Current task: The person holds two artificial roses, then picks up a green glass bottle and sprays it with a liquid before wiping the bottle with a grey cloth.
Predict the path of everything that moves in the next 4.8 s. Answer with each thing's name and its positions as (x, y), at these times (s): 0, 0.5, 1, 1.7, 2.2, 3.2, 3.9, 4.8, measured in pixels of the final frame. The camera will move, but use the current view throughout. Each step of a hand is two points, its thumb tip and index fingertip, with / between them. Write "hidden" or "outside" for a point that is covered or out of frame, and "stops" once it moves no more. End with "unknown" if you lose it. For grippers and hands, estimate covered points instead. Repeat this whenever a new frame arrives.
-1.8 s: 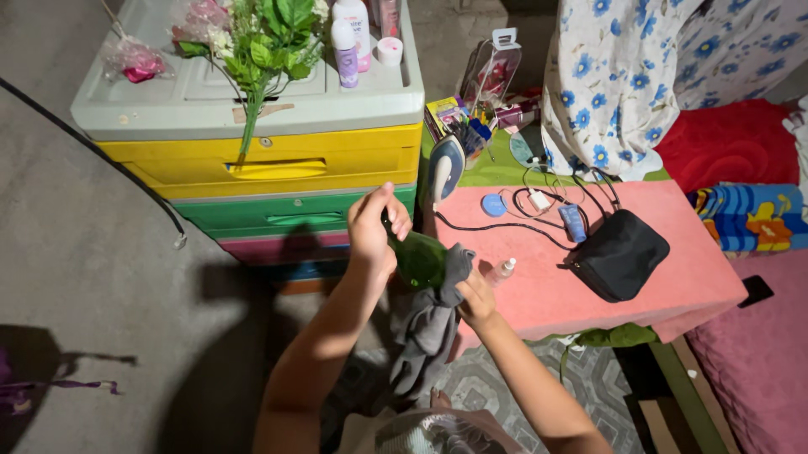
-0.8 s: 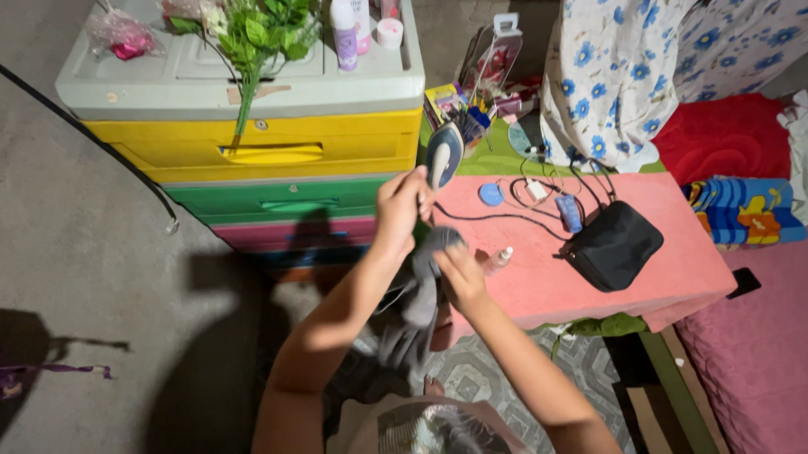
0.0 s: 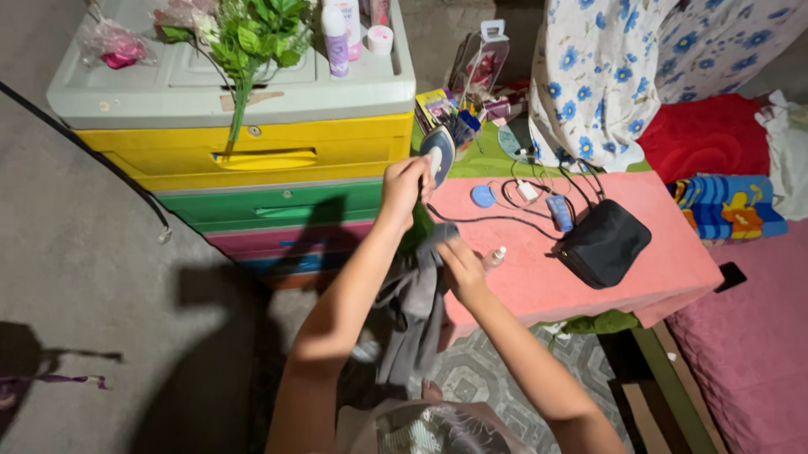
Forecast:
green glass bottle: (417, 227) (415, 221) (427, 203) (427, 213) (432, 223) (433, 239) (441, 238) (420, 245)
grey cloth: (417, 303) (426, 250) (422, 257) (426, 284) (426, 265) (433, 284) (431, 284) (433, 300)
left hand: (427, 156)/(423, 180) (437, 144)/(432, 164) (437, 152)/(433, 170) (428, 156)/(425, 181) (433, 153)/(429, 184) (432, 156)/(428, 185) (439, 172)/(441, 195) (392, 181)/(401, 219)
right hand: (449, 254)/(441, 242) (453, 234)/(443, 218) (444, 240)/(437, 223) (439, 250)/(455, 217) (445, 241)/(456, 212) (452, 250)/(458, 221) (436, 254)/(460, 230) (417, 262)/(417, 251)

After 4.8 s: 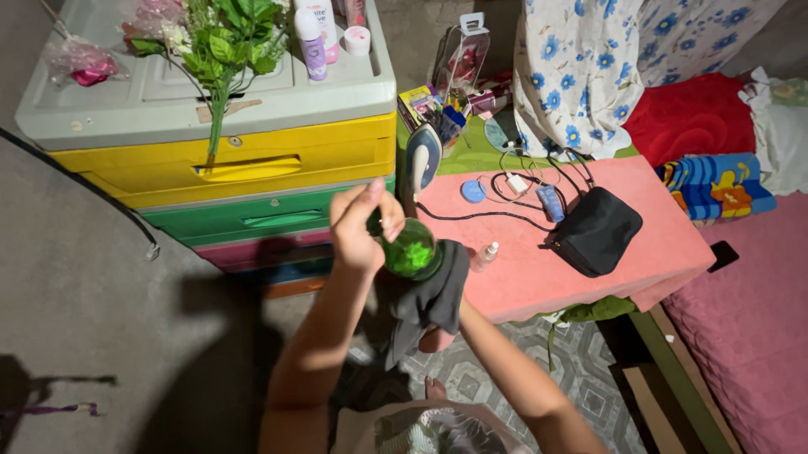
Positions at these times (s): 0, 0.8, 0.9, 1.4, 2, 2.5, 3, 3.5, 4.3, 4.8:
green glass bottle: (407, 246) (403, 258) (404, 260) (409, 261) (408, 251) (407, 262) (406, 245) (402, 247) (417, 255) (435, 262)
grey cloth: (427, 298) (438, 306) (439, 317) (445, 308) (432, 290) (421, 291) (426, 279) (444, 278) (454, 284) (453, 295)
left hand: (375, 182)/(386, 220) (372, 170)/(366, 205) (386, 165)/(375, 203) (408, 173)/(399, 209) (399, 177)/(393, 211) (421, 193)/(412, 226) (399, 176)/(395, 211) (380, 171)/(379, 198) (396, 169)/(390, 200) (449, 201)/(441, 229)
right hand: (409, 261)/(408, 249) (431, 265)/(425, 245) (430, 270)/(422, 247) (430, 265)/(425, 234) (448, 245)/(451, 234) (410, 265)/(417, 243) (415, 243)/(421, 222) (418, 258)/(419, 228) (438, 265)/(441, 232) (443, 268)/(445, 238)

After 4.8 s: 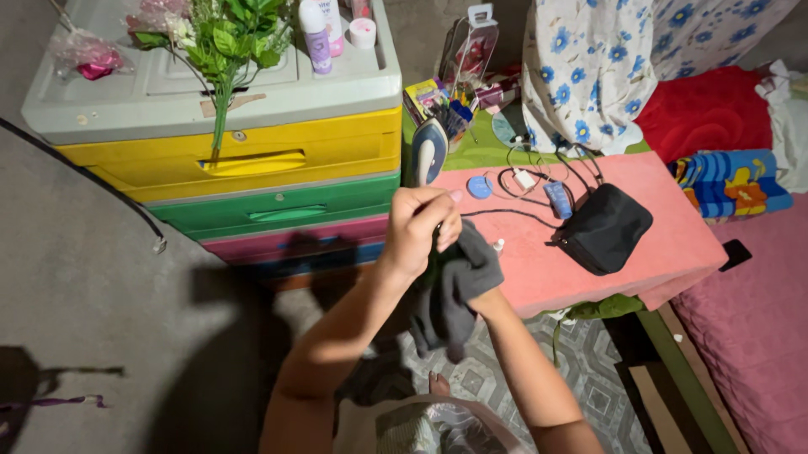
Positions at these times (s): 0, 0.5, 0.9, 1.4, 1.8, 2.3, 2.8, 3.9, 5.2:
green glass bottle: (436, 259) (416, 268) (414, 258) (410, 273) (409, 259) (412, 251) (426, 251) (488, 236) (463, 216)
grey cloth: (454, 290) (446, 295) (435, 292) (449, 312) (444, 287) (443, 284) (446, 293) (503, 232) (477, 245)
left hand: (450, 196)/(442, 225) (412, 193)/(402, 223) (449, 204)/(426, 229) (416, 182)/(393, 213) (439, 193)/(417, 221) (431, 176)/(413, 206) (469, 189)/(447, 216) (470, 268)/(478, 233) (424, 218)/(422, 194)
right hand: (445, 263)/(447, 233) (437, 269)/(432, 250) (425, 263)/(426, 242) (421, 295)/(412, 272) (433, 252)/(428, 241) (431, 267)/(430, 230) (441, 271)/(433, 246) (520, 175)/(533, 138) (469, 222)/(477, 188)

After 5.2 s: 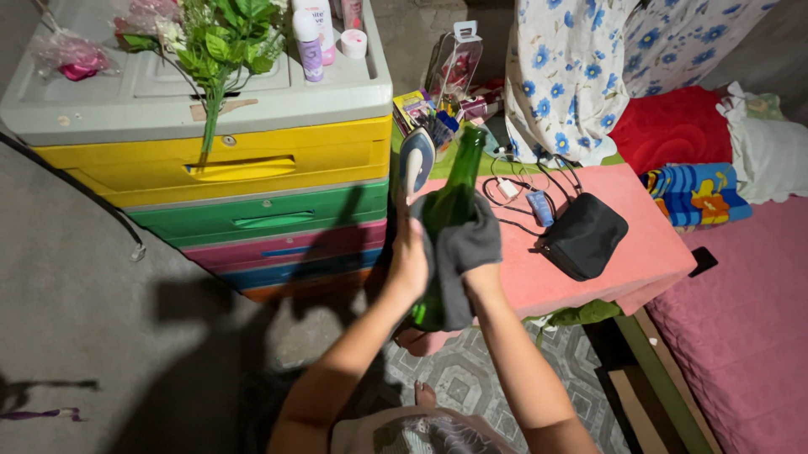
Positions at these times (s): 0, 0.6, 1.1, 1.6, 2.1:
green glass bottle: (451, 221) (463, 208) (450, 223) (451, 239) (450, 239)
grey cloth: (465, 250) (457, 258) (456, 251) (481, 257) (468, 263)
left hand: (414, 223)/(411, 201) (427, 207)/(432, 197) (451, 235)/(429, 198) (424, 237)/(430, 225) (418, 230)/(421, 215)
right hand: (457, 226)/(464, 195) (462, 234)/(470, 205) (458, 224)/(462, 196) (481, 216)/(474, 193) (466, 231)/(470, 192)

